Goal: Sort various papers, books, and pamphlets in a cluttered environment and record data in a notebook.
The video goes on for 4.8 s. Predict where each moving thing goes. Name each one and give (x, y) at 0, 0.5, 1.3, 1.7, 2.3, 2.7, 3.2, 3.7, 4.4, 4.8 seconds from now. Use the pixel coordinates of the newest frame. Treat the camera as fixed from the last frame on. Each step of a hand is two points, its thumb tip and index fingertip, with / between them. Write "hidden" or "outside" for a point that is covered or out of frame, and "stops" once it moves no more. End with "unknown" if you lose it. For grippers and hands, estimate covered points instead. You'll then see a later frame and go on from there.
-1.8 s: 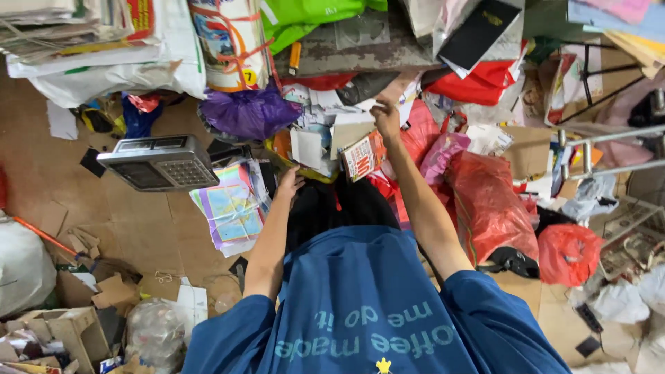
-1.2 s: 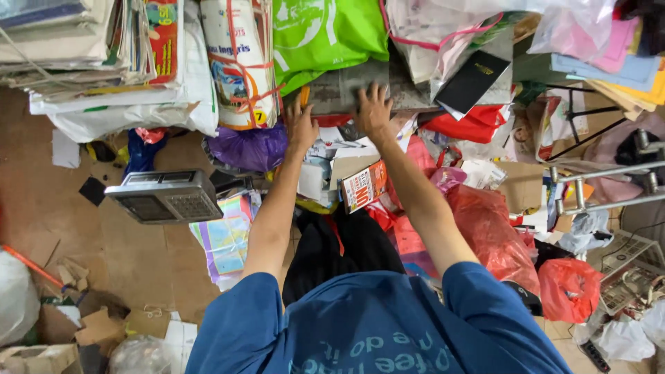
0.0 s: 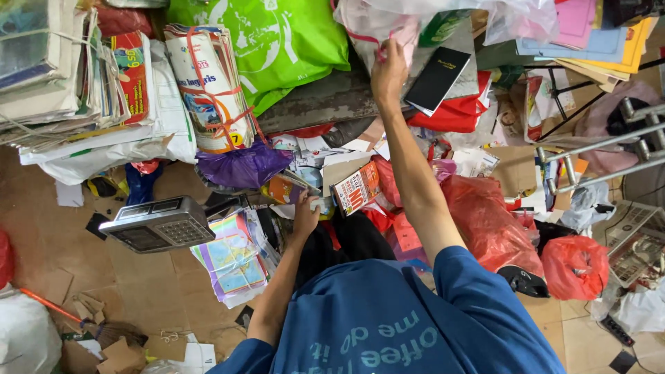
black notebook with gold lettering: (437, 79) (437, 79) (437, 79) (437, 79) (437, 79) (437, 79) (437, 79) (437, 79) (424, 87) (336, 119)
clear pouch with pink trim: (376, 31) (376, 96) (384, 165) (406, 174) (408, 150) stops
large translucent plastic bag: (494, 12) (494, 12) (494, 12) (494, 12) (494, 12) outside outside outside stops
left hand: (319, 206)/(318, 197) (325, 177)/(323, 170) (349, 162)/(348, 148) (343, 167)/(341, 157) (357, 123)/(352, 116) (382, 23)/(362, 10) outside (410, 2)/outside (339, 136)/(317, 112) (281, 178)/(268, 165)
right hand: (378, 50)/(385, 44) (396, 121)/(397, 125) (414, 185)/(428, 192) (433, 186)/(443, 189) (443, 120)/(450, 112) outside unknown

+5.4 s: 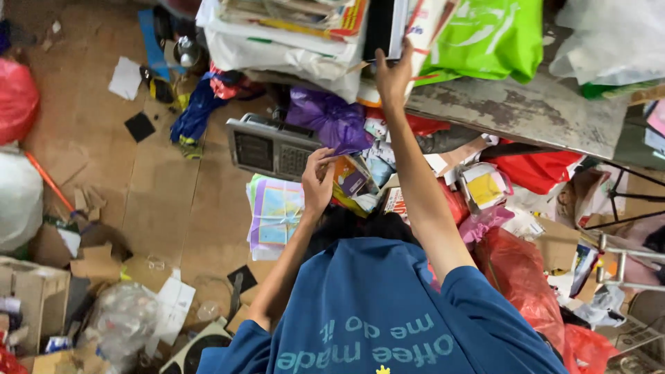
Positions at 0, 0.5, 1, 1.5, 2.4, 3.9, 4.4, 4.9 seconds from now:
black notebook with gold lettering: (383, 28) (394, 14) stops
large translucent plastic bag: (613, 42) (613, 42) (613, 42) (645, 67) (651, 66) (664, 47) stops
green plastic bottle: (608, 89) (608, 89) (608, 89) (608, 89) (645, 165) outside (646, 79) (646, 79)
left hand: (331, 165)/(328, 150) (314, 186)/(310, 174) (413, 158)/(415, 147) (621, 82)/(649, 47) (655, 32)/outside (517, 83)/(520, 63) (396, 178)/(389, 153) (281, 212)/(259, 196)
right hand: (379, 49)/(407, 35) (402, 149)/(428, 138) (551, 164)/(609, 167) (630, 82)/outside (618, 164)/outside (618, 54)/outside (449, 147)/(473, 135) (300, 208)/(302, 192)

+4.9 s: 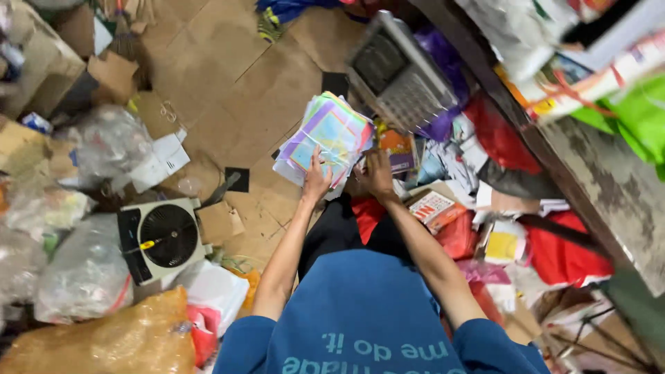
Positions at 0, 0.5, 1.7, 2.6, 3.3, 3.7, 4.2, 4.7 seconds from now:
tied paper bundle with map cover: (326, 143) (297, 193) (288, 199) (347, 281) (662, 270) outside outside outside
left hand: (330, 168)/(315, 143) (300, 215)/(289, 201) (297, 227)/(292, 226) (269, 254)/(292, 249) (493, 238)/(474, 225) outside outside (664, 242)/outside
right hand: (355, 168)/(364, 151) (297, 206)/(293, 185) (295, 210)/(299, 208) (353, 300)/(358, 302) outside outside outside outside

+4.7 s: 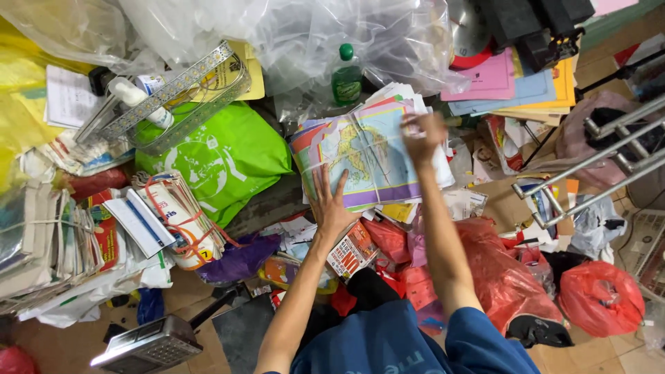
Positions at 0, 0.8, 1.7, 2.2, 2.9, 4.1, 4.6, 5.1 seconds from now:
black notebook with gold lettering: (139, 221) (139, 221) (139, 221) (139, 221) (141, 186) (276, 189) (284, 171) (275, 193)
tied paper bundle with map cover: (366, 154) (358, 147) (346, 146) stops
left hand: (364, 211)/(346, 170) (355, 204)/(338, 170) (326, 278)/(312, 260) (268, 361)/(262, 360) outside (274, 300)/(271, 294) (286, 304)/(284, 299) (271, 312)/(270, 308)
right hand: (407, 122)/(405, 122) (421, 142)/(421, 133) (442, 167)/(446, 158) (290, 261)/(291, 256) (161, 189)/(188, 164) (288, 192)/(294, 185) (288, 177)/(291, 175) (290, 244)/(295, 233)

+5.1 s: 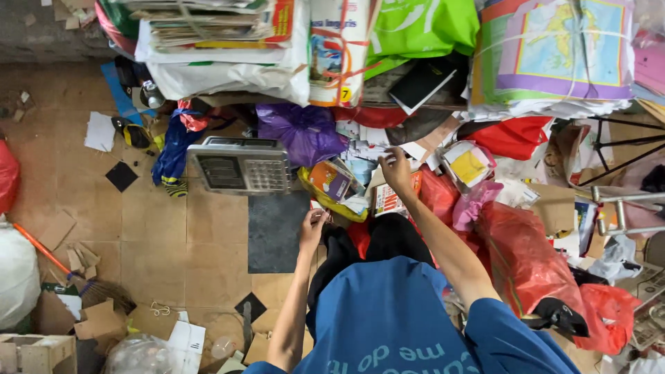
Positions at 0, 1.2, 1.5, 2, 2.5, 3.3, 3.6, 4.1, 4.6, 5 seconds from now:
Bahasa Inggris book bundle tied with red string: (339, 52) (327, 174) (335, 239) (318, 273) (325, 330) (269, 309) (276, 284) (285, 244) (294, 227) (297, 223)
left hand: (325, 214)/(322, 211) (313, 198)/(323, 196) (332, 231)/(334, 218) (312, 269)/(318, 246) (320, 312)/(312, 286) (272, 304)/(259, 289) (275, 283)/(267, 269) (284, 248)/(275, 239) (287, 238)/(280, 227) (296, 242)/(290, 231)
right hand: (379, 157)/(387, 150) (336, 154)/(342, 148) (347, 213)/(348, 211) (341, 255)/(349, 238) (343, 307)/(347, 286) (287, 308)/(293, 298) (290, 289)/(295, 278) (299, 252)/(309, 243) (310, 241)/(320, 228) (308, 249)/(316, 234)

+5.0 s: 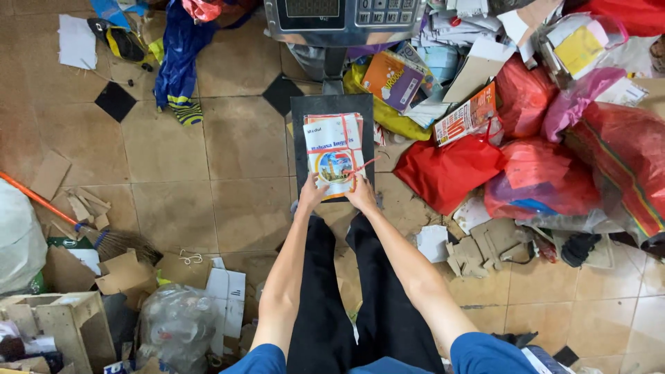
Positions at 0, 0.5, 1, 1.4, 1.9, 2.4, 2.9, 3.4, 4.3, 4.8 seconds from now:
Bahasa Inggris book bundle tied with red string: (335, 155) (334, 194) stops
left hand: (329, 184)/(318, 170) (320, 220)/(311, 203) (321, 218)/(311, 194) (339, 161)/(320, 130) (350, 87)/(346, 20) (313, 59)/outside (275, 58)/outside (264, 57)/outside (277, 62)/outside (292, 79)/outside
right hand: (345, 191)/(354, 171) (345, 226)/(353, 201) (346, 201)/(364, 173) (368, 167)/(379, 130) (357, 96)/(370, 35) (366, 103)/(377, 39) (357, 113)/(379, 50) (371, 121)/(379, 50) (347, 125)/(355, 69) (348, 117)/(357, 57)

